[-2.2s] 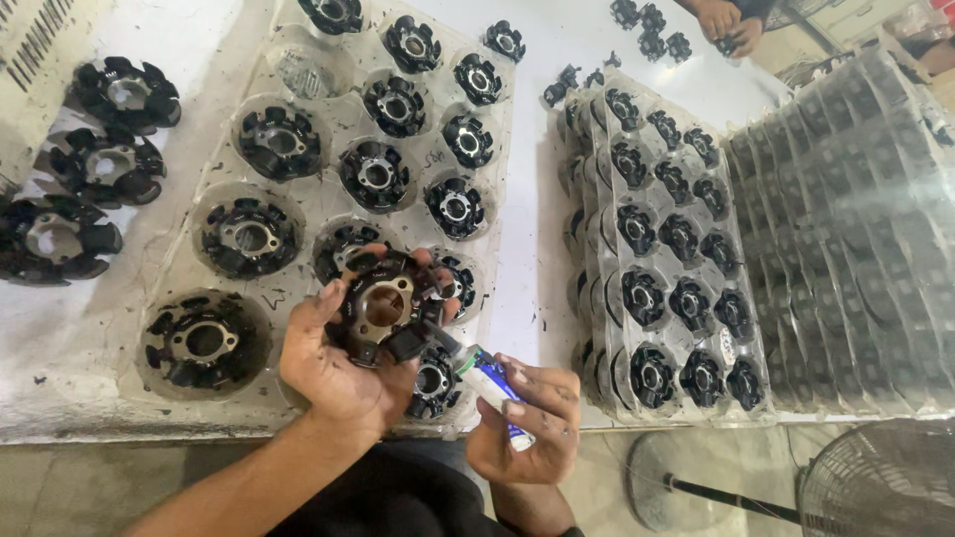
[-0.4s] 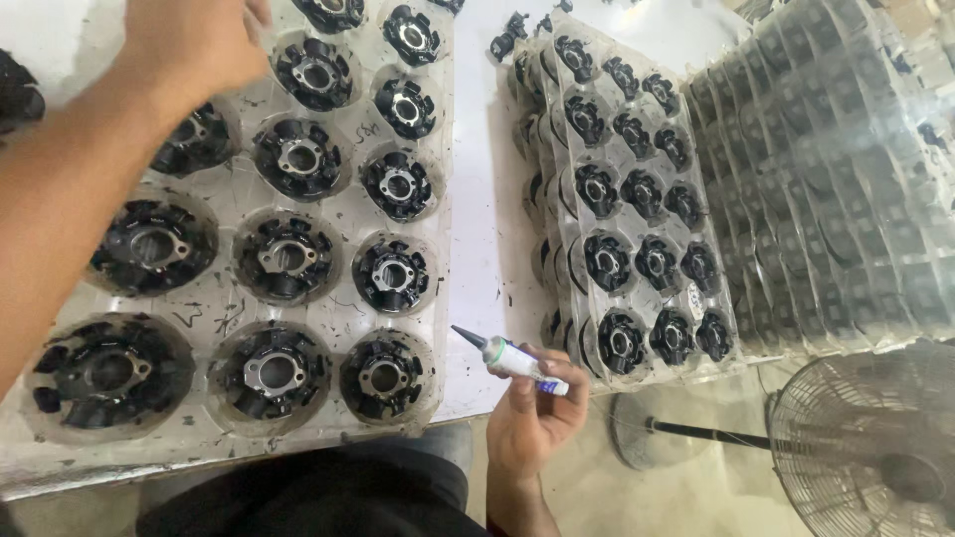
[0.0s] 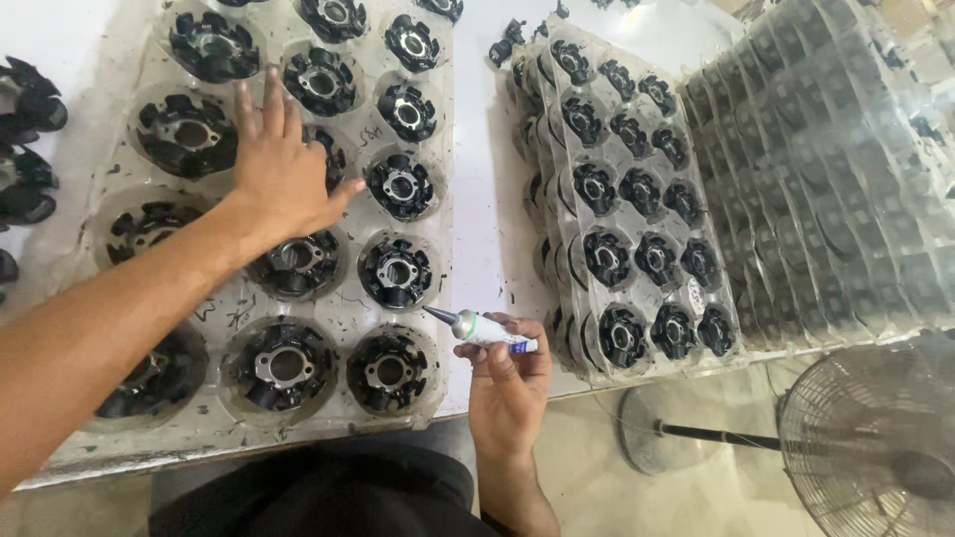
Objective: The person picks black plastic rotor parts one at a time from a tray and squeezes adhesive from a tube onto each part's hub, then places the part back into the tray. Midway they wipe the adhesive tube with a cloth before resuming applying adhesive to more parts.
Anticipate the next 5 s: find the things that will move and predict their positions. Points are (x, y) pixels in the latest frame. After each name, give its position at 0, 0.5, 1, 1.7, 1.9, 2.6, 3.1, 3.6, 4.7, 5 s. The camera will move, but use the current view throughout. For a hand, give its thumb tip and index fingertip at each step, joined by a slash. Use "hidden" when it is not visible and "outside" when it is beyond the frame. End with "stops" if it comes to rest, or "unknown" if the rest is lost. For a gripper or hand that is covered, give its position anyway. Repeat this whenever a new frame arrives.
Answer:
white and blue adhesive tube: (488, 331) (492, 321) (462, 353) (439, 367) (439, 368) (441, 376) (444, 372) (445, 371) (501, 343) (514, 329)
black rotor with metal hub: (313, 158) (330, 333) (318, 271) (337, 295) (333, 297) (329, 305) (340, 310) (338, 309) (310, 163) (310, 163)
left hand: (353, 184)/(300, 167) (388, 363)/(348, 310) (259, 250)/(319, 207) (328, 307)/(362, 262) (328, 304)/(363, 260) (267, 289)/(321, 243) (274, 290)/(330, 259) (275, 287)/(332, 262) (337, 104)/(312, 91) (378, 98)/(334, 76)
right hand: (501, 349)/(513, 329) (503, 342)/(515, 326) (456, 372)/(493, 359) (444, 371)/(463, 383) (444, 369)/(464, 385) (443, 376)/(465, 394) (446, 372)/(473, 388) (440, 372)/(471, 391) (505, 361)/(532, 359) (516, 349)/(542, 338)

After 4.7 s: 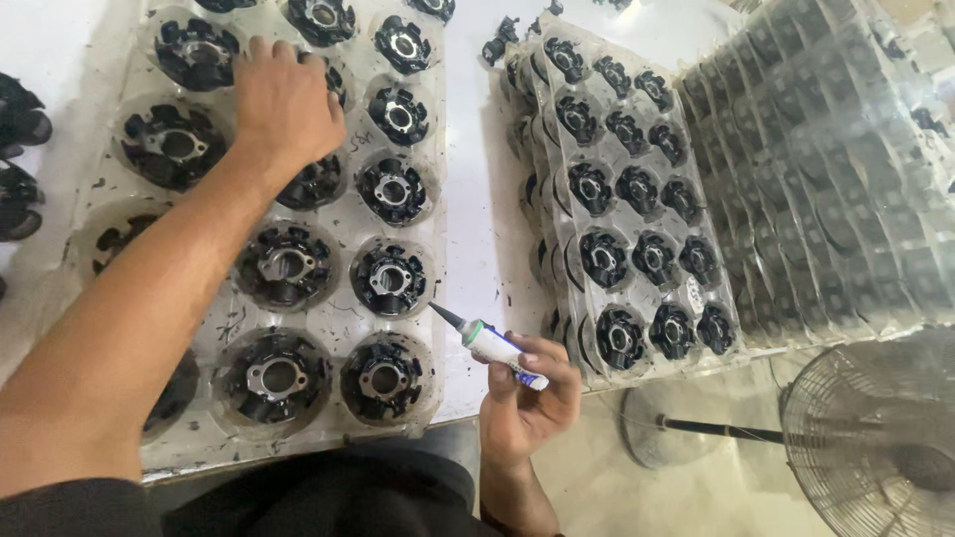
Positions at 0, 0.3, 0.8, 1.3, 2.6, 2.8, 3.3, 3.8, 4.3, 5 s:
white and blue adhesive tube: (497, 348) (510, 333) (463, 323) (436, 375) (472, 369) (471, 365) (455, 368) (444, 380) (461, 357) (516, 371)
black rotor with metal hub: (318, 82) (323, 84) (297, 243) (290, 326) (306, 315) (314, 317) (320, 326) (323, 328) (310, 296) (325, 78)
left hand: (329, 107)/(304, 94) (370, 100)/(325, 79) (265, 244)/(304, 178) (320, 329)/(354, 277) (268, 293)/(319, 249) (280, 291)/(328, 255) (283, 297)/(330, 268) (285, 296)/(333, 271) (264, 254)/(313, 240) (359, 74)/(366, 64)
right hand: (501, 366)/(528, 363) (513, 353)/(538, 341) (461, 339)/(492, 331) (437, 380)/(462, 399) (472, 383)/(504, 387) (473, 377)/(508, 384) (447, 368)/(483, 388) (438, 381)/(465, 406) (465, 366)/(494, 382) (517, 383)/(543, 387)

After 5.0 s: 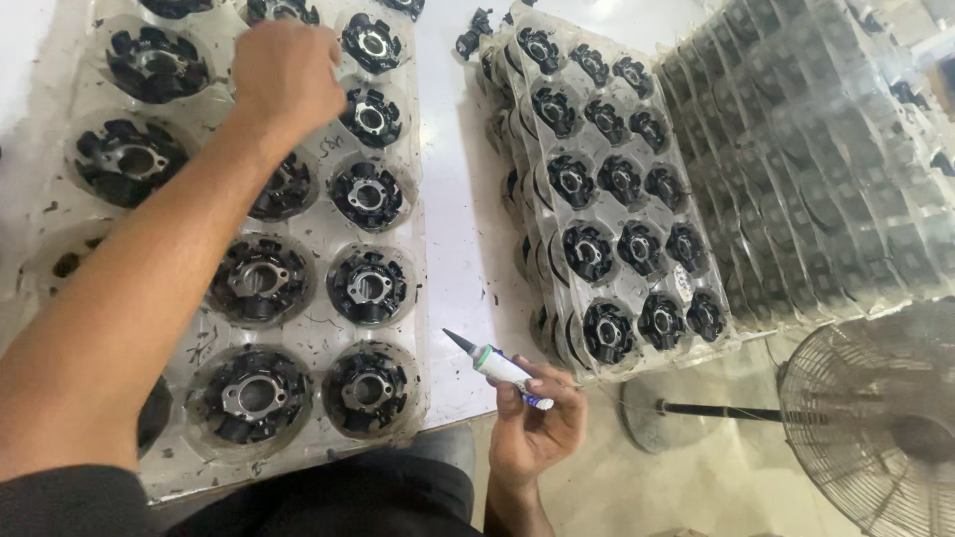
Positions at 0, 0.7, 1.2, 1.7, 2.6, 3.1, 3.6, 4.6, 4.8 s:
white and blue adhesive tube: (506, 371) (558, 333) (523, 336) (484, 391) (463, 423) (466, 422) (479, 411) (456, 414) (479, 405)
black rotor with metal hub: (367, 195) (423, 235) (346, 316) (365, 354) (371, 359) (371, 360) (358, 353) (358, 356) (356, 323)
left hand: (329, 75)/(336, 64) (450, 252)/(424, 235) (328, 327)/(357, 252) (386, 347)/(410, 310) (375, 358)/(402, 322) (360, 349)/(393, 316) (299, 336)/(352, 302) (301, 330)/(354, 307) (303, 294)/(353, 281)
right hand: (507, 384)/(534, 385) (553, 349)/(584, 343) (525, 354)/(554, 340) (474, 400)/(516, 404) (461, 420)/(484, 449) (460, 420)/(490, 452) (469, 407)/(501, 438) (450, 409)/(482, 436) (474, 407)/(508, 428)

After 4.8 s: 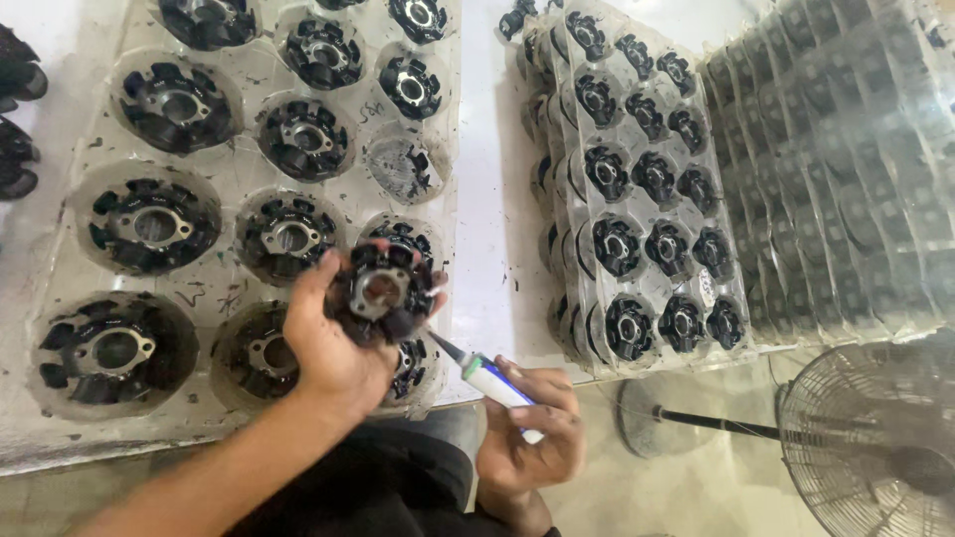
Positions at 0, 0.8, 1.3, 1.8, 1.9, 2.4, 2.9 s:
white and blue adhesive tube: (495, 386) (532, 380) (544, 348) (466, 335) (469, 326) (471, 282) (457, 252)
black rotor with metal hub: (380, 292) (402, 163) stops
black rotor with metal hub: (409, 87) (409, 87) (438, 207) (347, 251) (364, 237) (421, 307) (387, 266)
left hand: (330, 259)/(380, 251) (427, 111)/(393, 87) (420, 221)/(422, 193) (270, 230)/(344, 177) (285, 194)/(364, 172) (360, 256)/(426, 236) (315, 242)/(360, 191)
right hand: (490, 387)/(523, 412) (529, 391)/(556, 405) (539, 361)/(568, 364) (457, 342)/(494, 354) (458, 333)/(494, 345) (474, 297)/(507, 308) (461, 268)/(483, 263)

